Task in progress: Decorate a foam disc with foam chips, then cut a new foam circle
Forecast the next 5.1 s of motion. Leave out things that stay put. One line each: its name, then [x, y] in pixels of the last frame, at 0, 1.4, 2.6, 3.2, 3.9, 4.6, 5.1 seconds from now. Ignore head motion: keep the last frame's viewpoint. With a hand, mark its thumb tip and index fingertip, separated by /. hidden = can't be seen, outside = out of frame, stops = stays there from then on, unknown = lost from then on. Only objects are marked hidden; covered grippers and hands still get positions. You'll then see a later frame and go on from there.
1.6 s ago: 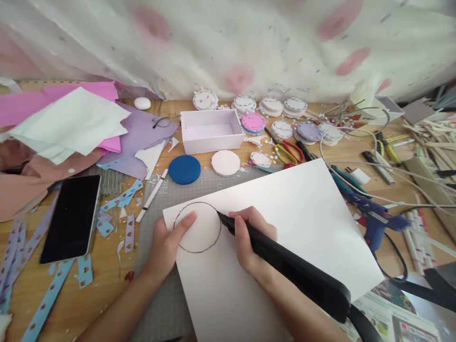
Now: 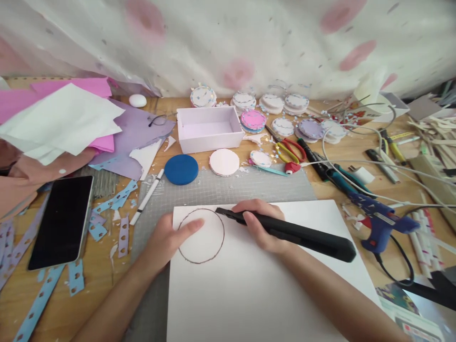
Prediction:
black utility knife: [289, 232] [290, 233] [273, 206] [275, 211] [285, 196] [319, 251] [306, 253]
left hand: [207, 217]/[204, 219] [207, 218]/[203, 215] [205, 216]/[201, 219] [205, 217]/[200, 218] [204, 218]/[200, 221] [198, 234]/[202, 220] [202, 235]/[191, 234]
right hand: [244, 212]/[235, 214] [241, 215]/[234, 222] [233, 204]/[225, 206] [231, 209]/[223, 211] [244, 189]/[237, 196] [241, 201]/[236, 193] [242, 205]/[235, 198]

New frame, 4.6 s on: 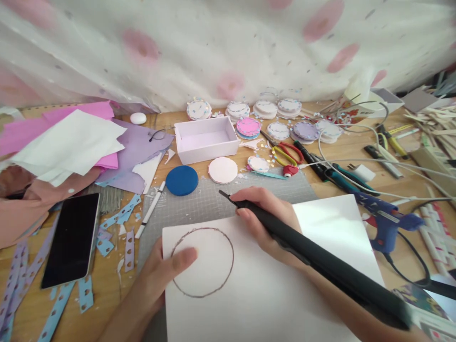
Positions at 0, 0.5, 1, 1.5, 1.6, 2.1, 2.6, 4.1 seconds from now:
white foam board with drawn circle: [267, 285] [266, 283] [269, 285] [275, 287] [275, 288] [275, 274] [278, 266] [276, 263]
black utility knife: [313, 256] [300, 260] [304, 274] [314, 273] [314, 273] [282, 218] [269, 190] [269, 190]
left hand: [200, 244]/[204, 230] [203, 245]/[194, 244] unknown
right hand: [239, 210]/[233, 203] [239, 214]/[232, 208] [236, 216]/[228, 209] [241, 219]/[233, 211] [241, 219]/[234, 211] [238, 195]/[233, 190] [233, 198]/[230, 197] [230, 200]/[226, 205]

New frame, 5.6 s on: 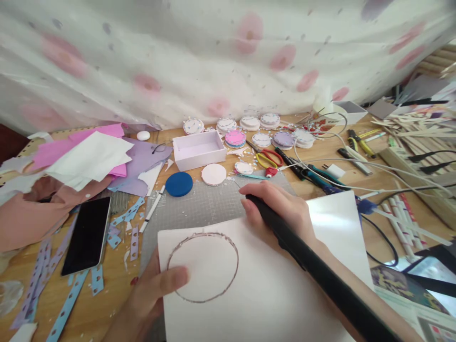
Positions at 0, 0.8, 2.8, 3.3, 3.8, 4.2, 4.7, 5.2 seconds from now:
white foam board with drawn circle: [260, 285] [267, 274] hidden [230, 252] [234, 221] [229, 217] [230, 213] hidden
black utility knife: [310, 263] [256, 225] outside outside [366, 313] [276, 298] [268, 289] [276, 291]
left hand: [192, 267]/[207, 232] [200, 256]/[202, 243] unknown
right hand: [244, 200]/[239, 195] [230, 191]/[227, 191] outside outside [291, 263]/[289, 255] [229, 288]/[227, 276] [226, 279]/[224, 269] [231, 271]/[236, 276]

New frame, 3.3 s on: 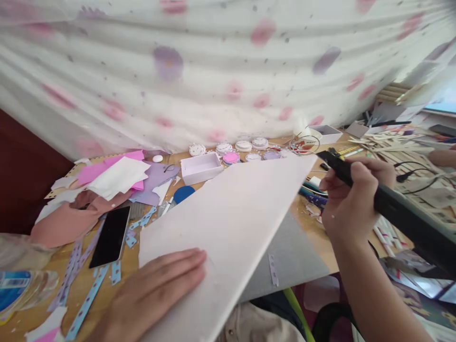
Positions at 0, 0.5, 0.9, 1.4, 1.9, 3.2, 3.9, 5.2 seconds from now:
white foam board with drawn circle: [217, 228] [229, 222] [226, 220] [226, 217] hidden [226, 218] stops
black utility knife: [388, 204] [313, 272] [258, 277] [252, 270] [258, 270] [261, 256] [244, 259] [237, 260]
left hand: [179, 312]/[207, 279] [192, 316]/[203, 239] [202, 302]/[204, 238] [203, 303]/[204, 238] unknown
right hand: [354, 168]/[359, 164] [265, 244]/[265, 239] [223, 273]/[221, 264] [221, 267]/[220, 259] [224, 259]/[229, 264] [229, 257]/[228, 253] [218, 269]/[208, 260] [212, 270]/[201, 265]

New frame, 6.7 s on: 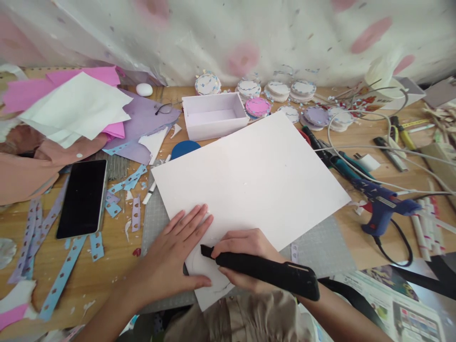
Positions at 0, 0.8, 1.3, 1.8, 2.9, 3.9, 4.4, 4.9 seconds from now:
white foam board with drawn circle: [242, 195] [254, 209] [262, 237] [268, 262] [276, 238] [278, 241] [284, 243] [286, 243]
black utility knife: [264, 269] outside outside hidden [323, 206] [316, 202] [322, 204] [316, 200]
left hand: [210, 281]/[214, 218] [189, 300]/[240, 301] unknown
right hand: [225, 270]/[213, 261] outside outside unknown

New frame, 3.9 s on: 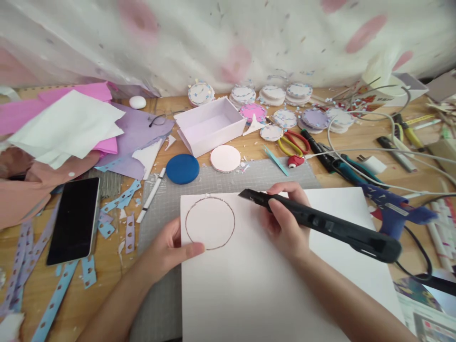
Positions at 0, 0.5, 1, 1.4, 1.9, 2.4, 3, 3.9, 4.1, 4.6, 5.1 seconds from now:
white foam board with drawn circle: [281, 264] [288, 264] [291, 265] [285, 257] [273, 245] [273, 244] [271, 245] [274, 247] [274, 247] [277, 251] [274, 248]
black utility knife: [321, 222] [328, 225] [321, 223] [304, 237] [301, 244] [301, 245] [291, 240] [298, 245] [305, 243] [306, 233] [265, 276]
left hand: [208, 244]/[207, 215] [208, 241]/[207, 215] [213, 233]/[206, 207] [204, 220]/[201, 201] [201, 221]/[200, 201] [203, 220]/[200, 201] [203, 218]/[200, 202] [204, 218]/[201, 201] [203, 218]/[199, 201] [187, 209]/[194, 216] [189, 210]/[194, 219]
right hand: [270, 199]/[272, 196] [275, 202]/[278, 196] [256, 210]/[251, 195] [241, 245]/[248, 226] [237, 244]/[243, 232] [233, 242]/[241, 230] [226, 240]/[240, 229] [233, 238]/[248, 234] [238, 236]/[254, 233] [244, 229]/[240, 221] [214, 265]/[209, 249]

